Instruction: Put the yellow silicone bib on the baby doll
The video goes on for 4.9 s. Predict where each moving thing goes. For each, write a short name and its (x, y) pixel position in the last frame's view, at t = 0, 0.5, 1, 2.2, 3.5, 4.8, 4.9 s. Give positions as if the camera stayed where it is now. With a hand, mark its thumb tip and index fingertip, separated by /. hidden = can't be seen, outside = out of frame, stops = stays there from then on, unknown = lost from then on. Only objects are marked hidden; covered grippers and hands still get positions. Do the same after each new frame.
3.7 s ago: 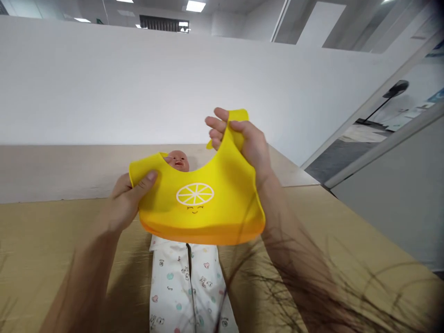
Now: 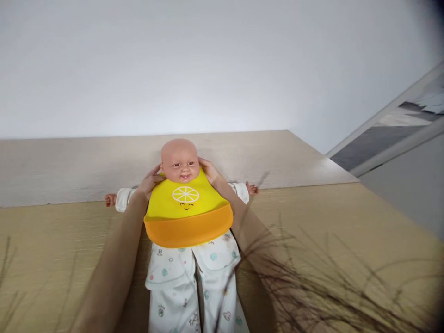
left hand: (168, 178)/(167, 163) (166, 179)/(162, 157) (164, 175)/(159, 159) (164, 169)/(163, 170) (160, 168)/(166, 163) (163, 168)/(168, 168) (164, 169)/(169, 169)

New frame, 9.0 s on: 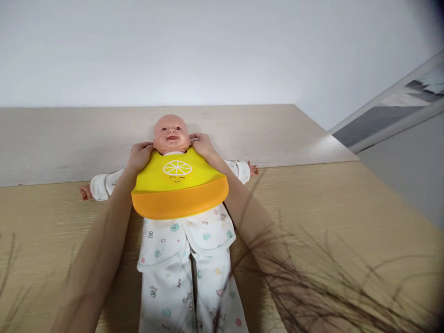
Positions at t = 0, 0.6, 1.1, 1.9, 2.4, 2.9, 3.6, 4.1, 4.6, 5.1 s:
right hand: (190, 143)/(185, 142) (188, 144)/(183, 144) (207, 161)/(203, 154) (239, 157)/(235, 159) (243, 160)/(240, 162) (219, 174)/(220, 161) (210, 186)/(210, 185) (214, 178)/(214, 179) stops

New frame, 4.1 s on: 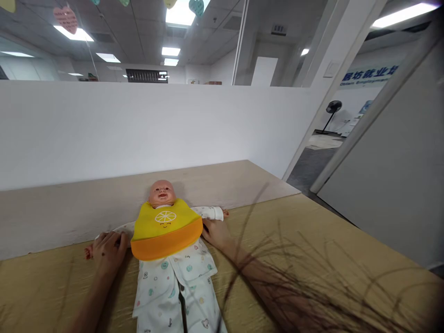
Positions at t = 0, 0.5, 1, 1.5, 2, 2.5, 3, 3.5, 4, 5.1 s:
left hand: (122, 233)/(122, 243) (123, 232)/(124, 242) (120, 232)/(122, 242) (122, 233)/(123, 241) (123, 233)/(124, 242) (123, 233)/(123, 244) (110, 232)/(110, 230) (118, 227)/(117, 234) (130, 230)/(131, 229) (127, 247)/(132, 248)

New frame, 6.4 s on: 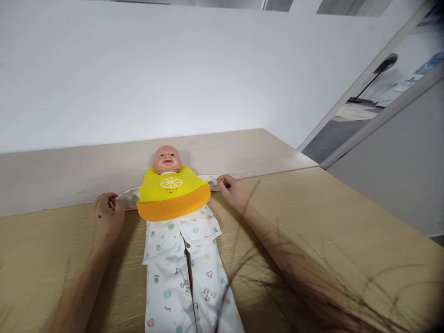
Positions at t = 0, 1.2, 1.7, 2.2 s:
left hand: (116, 200)/(118, 197) (105, 200)/(101, 197) (101, 202)/(95, 194) (107, 203)/(98, 193)

